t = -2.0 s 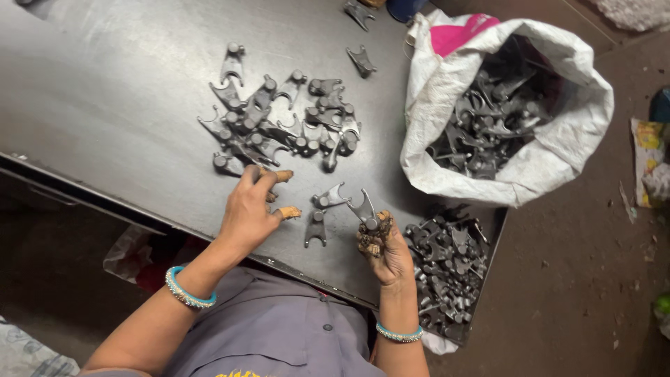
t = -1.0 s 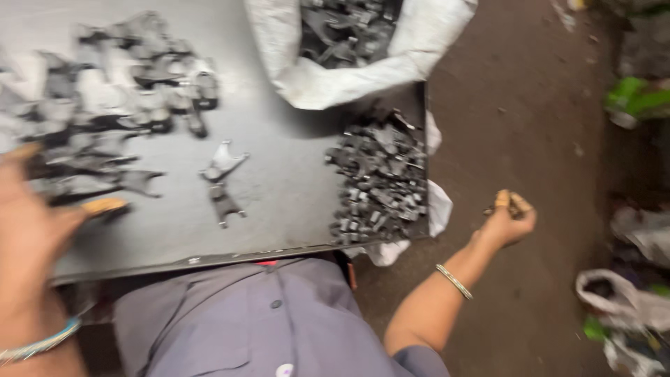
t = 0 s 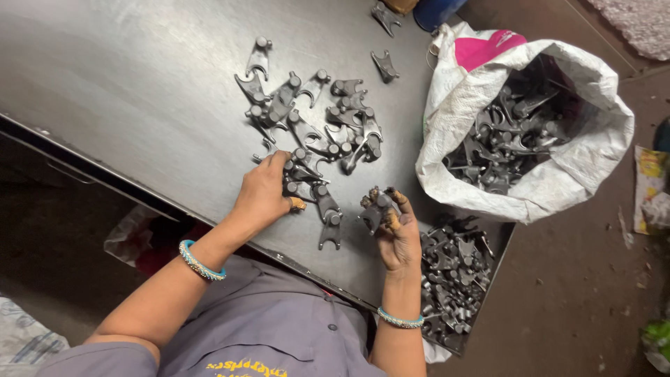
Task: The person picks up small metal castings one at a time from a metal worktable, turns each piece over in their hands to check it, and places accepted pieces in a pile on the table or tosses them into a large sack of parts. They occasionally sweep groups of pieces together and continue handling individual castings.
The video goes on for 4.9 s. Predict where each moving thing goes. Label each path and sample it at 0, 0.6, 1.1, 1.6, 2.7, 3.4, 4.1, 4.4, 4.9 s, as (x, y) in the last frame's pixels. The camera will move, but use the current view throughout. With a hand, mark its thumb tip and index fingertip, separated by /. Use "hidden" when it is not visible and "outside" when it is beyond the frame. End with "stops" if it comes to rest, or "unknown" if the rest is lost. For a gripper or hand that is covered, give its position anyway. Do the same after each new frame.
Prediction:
shiny metal fork casting: (377, 213) (382, 214) (364, 223) hidden hidden hidden hidden hidden hidden
grey metal fork casting: (331, 231) (331, 231) (331, 231) (331, 231) (356, 225) hidden hidden hidden hidden
grey metal fork casting: (326, 203) (337, 209) (337, 209) (337, 209) (337, 209) (337, 209) (386, 210) hidden hidden
left hand: (302, 204)/(288, 159) (311, 205)/(303, 166) (337, 202)/(346, 197) (318, 192)/(323, 181) (337, 210)/(341, 213) (286, 231)/(280, 153) (300, 202)/(305, 158) (319, 200)/(314, 153) (199, 43)/outside
right hand: (387, 213)/(392, 195) (400, 214)/(400, 196) (386, 226)/(391, 204) (383, 217)/(394, 197) (373, 223)/(364, 217) (371, 204)/(393, 174) (391, 206)/(398, 189) (422, 170)/(439, 144) (368, 204)/(375, 187)

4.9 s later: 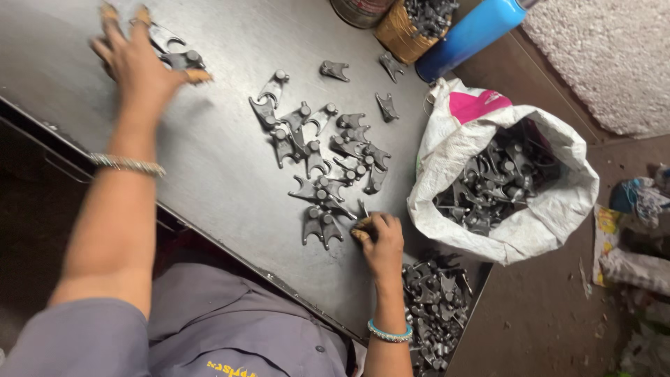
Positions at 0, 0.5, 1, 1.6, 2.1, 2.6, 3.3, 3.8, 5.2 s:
grey metal fork casting: (363, 215) (377, 243) (373, 250) hidden hidden hidden hidden hidden hidden
shiny metal fork casting: (162, 37) (210, 80) (247, 122) (315, 195) (326, 201) stops
dark metal fork casting: (182, 61) (217, 88) (265, 173) (282, 151) stops
grey metal fork casting: hidden hidden hidden (355, 233) (374, 235) (421, 227) hidden hidden hidden
grey metal fork casting: (331, 229) (331, 229) (331, 229) (331, 229) (331, 229) (331, 229) (361, 229) (380, 240) (371, 234)
left hand: (223, 69)/outside (256, 104)/(213, 61) (285, 196)/(259, 146) (296, 242)/(282, 184) (302, 239)/(288, 187) (300, 236)/(289, 185) (297, 234)/(288, 188) (297, 234)/(289, 187) (294, 230)/(294, 192)
right hand: (358, 234)/(367, 219) (386, 254)/(385, 240) (397, 253)/(384, 244) (363, 230)/(373, 222) (357, 239)/(380, 227) (423, 229)/(422, 213) (352, 237)/(367, 221) (387, 236)/(386, 220) (378, 251)/(377, 230)

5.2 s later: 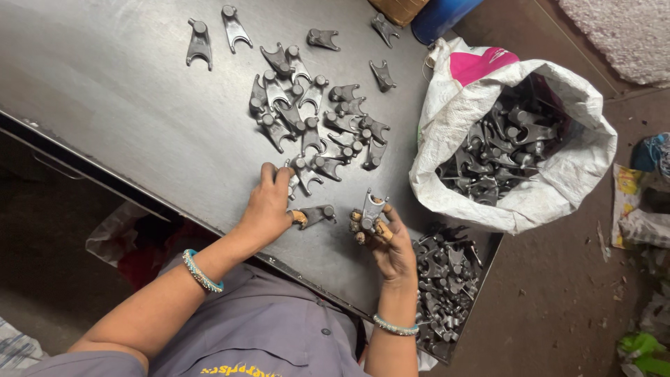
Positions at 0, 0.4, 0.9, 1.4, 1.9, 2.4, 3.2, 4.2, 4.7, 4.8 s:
grey metal fork casting: (315, 216) (316, 214) (316, 214) (316, 214) hidden hidden (339, 211) (343, 221) stops
dark metal fork casting: (328, 167) (328, 167) (333, 172) (360, 187) (368, 209) (350, 206) hidden hidden hidden hidden
left hand: (294, 211)/(291, 173) (295, 209)/(290, 170) (298, 209)/(293, 171) (309, 209)/(305, 173) (342, 207)/(345, 199) (332, 191)/(337, 194) (318, 185)/(322, 181) (329, 201)/(335, 196) (329, 203)/(333, 200) (326, 204)/(330, 201)
right hand: (382, 227)/(380, 206) (392, 165)/(397, 146) (338, 185)/(343, 158) (359, 199)/(377, 175) (380, 224)/(396, 197) (365, 214)/(360, 207) (340, 220)/(361, 192) (345, 235)/(367, 210) (343, 234)/(370, 212) (343, 237)/(363, 215)

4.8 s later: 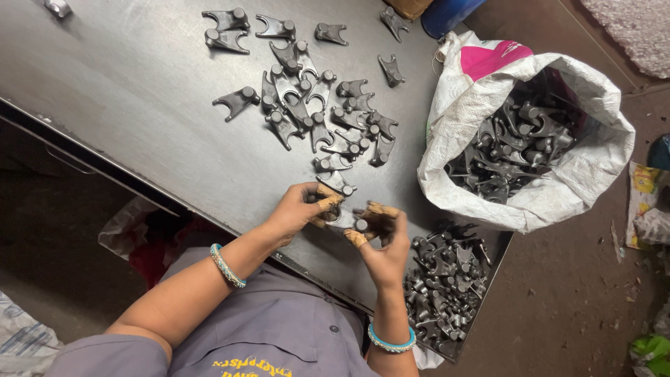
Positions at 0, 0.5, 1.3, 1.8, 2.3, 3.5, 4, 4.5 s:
shiny metal fork casting: (336, 183) (336, 183) (367, 210) (424, 209) hidden hidden hidden hidden
shiny metal fork casting: (334, 163) (334, 163) (337, 162) (333, 174) (330, 196) hidden hidden hidden
grey metal fork casting: (58, 8) (58, 8) (58, 8) (58, 8) (58, 8) outside hidden hidden
pile of metal fork castings: (325, 107) (325, 107) (325, 107) (325, 107) (325, 107) (325, 107) (332, 95) (326, 148)
left hand: (334, 200)/(337, 198) (314, 172)/(316, 153) (318, 178)/(333, 162) (323, 195)/(330, 175) (305, 176)/(298, 157) outside (303, 92)/(296, 17) (316, 150)/(315, 79)
right hand: (350, 234)/(371, 212) (415, 179)/(423, 166) (385, 219)/(378, 212) (438, 201)/(426, 199) (321, 208)/(343, 195) (367, 24)/outside (322, 49)/(339, 22) (361, 142)/(361, 122)

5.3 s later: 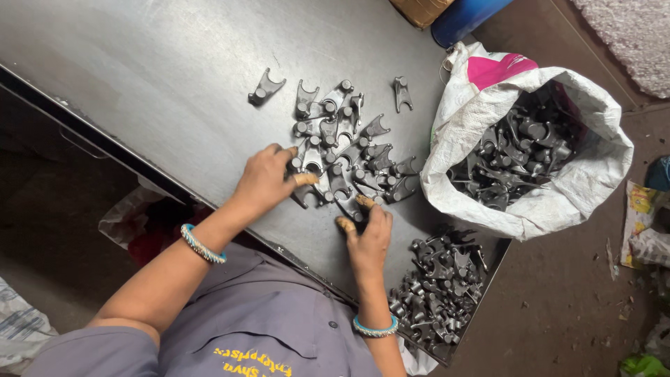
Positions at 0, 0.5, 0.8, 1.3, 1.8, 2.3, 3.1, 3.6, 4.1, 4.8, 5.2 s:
grey metal fork casting: (350, 206) (378, 227) (395, 233) hidden hidden hidden hidden hidden hidden hidden hidden
grey metal fork casting: hidden (370, 196) (370, 196) (370, 207) (374, 224) hidden hidden hidden hidden hidden hidden
grey metal fork casting: hidden hidden hidden hidden hidden (367, 176) (434, 200) hidden hidden hidden hidden
grey metal fork casting: hidden hidden hidden hidden hidden hidden hidden (368, 186) (367, 216) (361, 235) (353, 218)
dark metal fork casting: hidden hidden (256, 198) (256, 198) (261, 203) (265, 207) (325, 217) stops
left hand: (316, 179)/(295, 148) (296, 200)/(303, 159) (296, 187)/(306, 158) (299, 173)/(306, 156) (307, 184)/(307, 147) (262, 219)/(267, 185) (318, 216)/(323, 195) (314, 211)/(315, 168) (307, 211)/(310, 172) (345, 235)/(347, 221) (329, 217)/(335, 209)
right hand: (343, 222)/(364, 205) (385, 235)/(382, 223) (410, 235)/(404, 220) (358, 212)/(376, 204) (377, 228)/(387, 218) (367, 191)/(378, 163) (453, 202)/(459, 183) (357, 186)/(375, 175) (359, 228)/(385, 218) (355, 248)/(382, 241) (353, 233)/(377, 225)

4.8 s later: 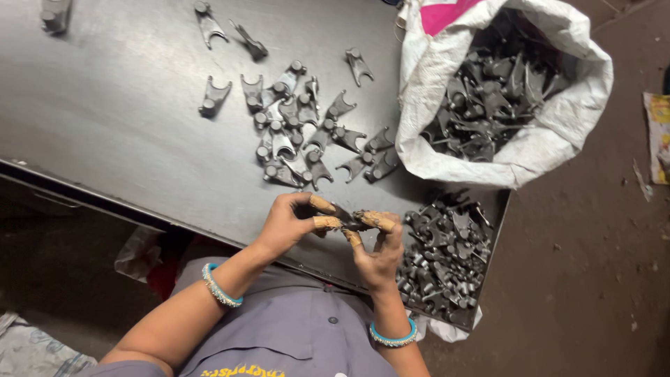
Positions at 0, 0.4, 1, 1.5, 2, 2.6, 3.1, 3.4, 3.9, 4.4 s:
grey metal fork casting: (349, 219) (336, 203) (327, 189) (329, 190) (376, 190) hidden hidden hidden hidden hidden
dark metal fork casting: (307, 211) (307, 211) (307, 211) (307, 211) (307, 211) (334, 204) (334, 199) (338, 224) (337, 212) (341, 206)
left hand: (332, 222)/(331, 208) (312, 208)/(315, 199) (309, 198)/(308, 189) (314, 205)/(311, 197) (313, 196)/(309, 191) (313, 207)/(316, 199) (314, 205)/(317, 197) (316, 224)/(318, 217) (317, 213)/(315, 205) (309, 183)/(318, 185)
right hand: (347, 233)/(371, 219) (342, 218)/(361, 205) (339, 205)/(361, 189) (342, 196)/(355, 187) (360, 198)/(381, 186) (350, 210)/(352, 196) (353, 205)/(357, 190) (351, 218)/(353, 198) (373, 215)/(387, 198) (347, 223)/(366, 200)

